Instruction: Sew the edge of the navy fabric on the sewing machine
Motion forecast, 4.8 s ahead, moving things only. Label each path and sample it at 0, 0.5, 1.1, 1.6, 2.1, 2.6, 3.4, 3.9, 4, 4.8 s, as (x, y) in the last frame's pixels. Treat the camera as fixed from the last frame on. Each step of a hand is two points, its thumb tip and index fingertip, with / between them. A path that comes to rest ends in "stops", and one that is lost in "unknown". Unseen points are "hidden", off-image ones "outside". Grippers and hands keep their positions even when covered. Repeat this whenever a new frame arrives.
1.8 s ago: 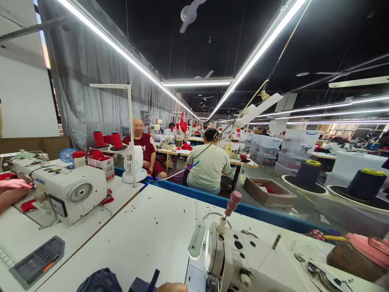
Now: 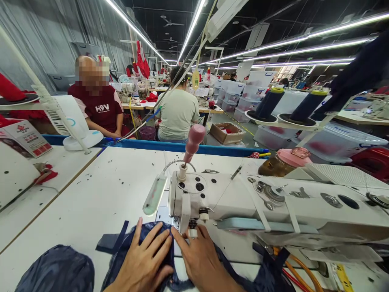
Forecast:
navy patterned fabric garment: (137, 253) (136, 247) (138, 243) (135, 247) (134, 248) (133, 248) (133, 243) (133, 244) (133, 244) (132, 241)
left hand: (173, 256)/(175, 236) (170, 241)/(177, 229) (171, 240)/(177, 227) (170, 244)/(178, 231) (171, 250)/(174, 241) (154, 249)/(169, 249) (161, 241)/(176, 239) (164, 239)/(174, 236) (169, 242)/(175, 236) (158, 238)/(172, 231)
right hand: (188, 246)/(174, 226) (192, 239)/(188, 246) (191, 237)/(188, 235) (199, 229)/(191, 227) (190, 244)/(185, 239) (177, 279)/(175, 267) (176, 278)/(175, 257) (175, 273)/(176, 253) (173, 273)/(175, 254) unknown

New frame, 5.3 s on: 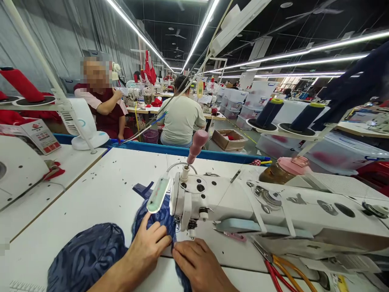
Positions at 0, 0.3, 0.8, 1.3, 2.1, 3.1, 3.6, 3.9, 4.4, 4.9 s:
navy patterned fabric garment: (135, 238) (137, 240) (139, 236) (142, 230) (140, 232) (142, 230) (127, 226) (151, 218) (139, 227) (138, 224)
left hand: (161, 236)/(171, 241) (166, 237)/(175, 237) (167, 238)/(174, 236) (170, 235)/(178, 230) (174, 247)/(175, 239) (171, 237)/(176, 235) (163, 220)/(166, 219) (165, 229)/(167, 239) (166, 238)/(175, 238) (170, 235)/(178, 231)
right hand: (178, 270)/(173, 251) (180, 262)/(175, 250) (178, 259)/(174, 253) (179, 246)/(177, 250) (177, 253)/(176, 257) (179, 247)/(177, 249) unknown

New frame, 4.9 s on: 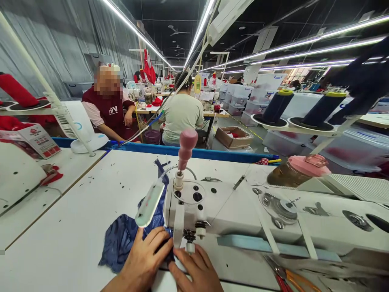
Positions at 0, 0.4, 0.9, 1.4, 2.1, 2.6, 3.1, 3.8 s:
navy patterned fabric garment: (131, 235) (135, 228) (132, 237) (131, 232) (131, 220) (125, 234) stops
left hand: (165, 249)/(175, 243) (161, 246)/(174, 242) (160, 248)/(174, 246) (161, 243)/(164, 234) (147, 240)/(155, 220) (160, 237)/(169, 238) (160, 241)/(173, 241) (164, 238)/(172, 236)
right hand: (178, 269)/(173, 263) (172, 280)/(166, 265) (181, 271)/(173, 267) (190, 252)/(183, 251) (179, 238)/(175, 241) (186, 244)/(180, 242) (177, 257)/(174, 249) (179, 257)/(174, 247)

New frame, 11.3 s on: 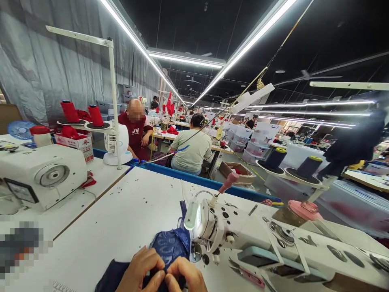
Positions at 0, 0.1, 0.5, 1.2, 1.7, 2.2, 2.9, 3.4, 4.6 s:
navy patterned fabric garment: (161, 255) (157, 258) (118, 241) (149, 262) (148, 261) (151, 259) (151, 257) (157, 253) (158, 252)
left hand: (161, 271)/(158, 277) (146, 268)/(147, 274) (155, 226)/(156, 231) (189, 280)/(190, 268) (187, 277)/(190, 268) (188, 281)/(191, 267) (190, 278)/(192, 264) (191, 262)/(194, 255) (185, 264)/(192, 261)

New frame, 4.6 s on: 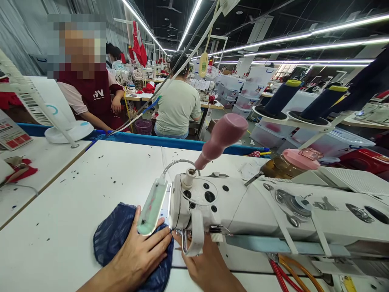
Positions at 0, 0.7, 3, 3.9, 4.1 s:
navy patterned fabric garment: (126, 243) (128, 244) (133, 251) (130, 257) (129, 253)
left hand: (164, 245)/(172, 237) (166, 238)/(172, 231) (159, 261)/(167, 246) (187, 287)/(177, 279) (177, 268)/(176, 253)
right hand: (189, 243)/(177, 235) (195, 244)/(189, 247) (193, 251)/(191, 261) (185, 273)/(187, 277) (186, 271)/(182, 273)

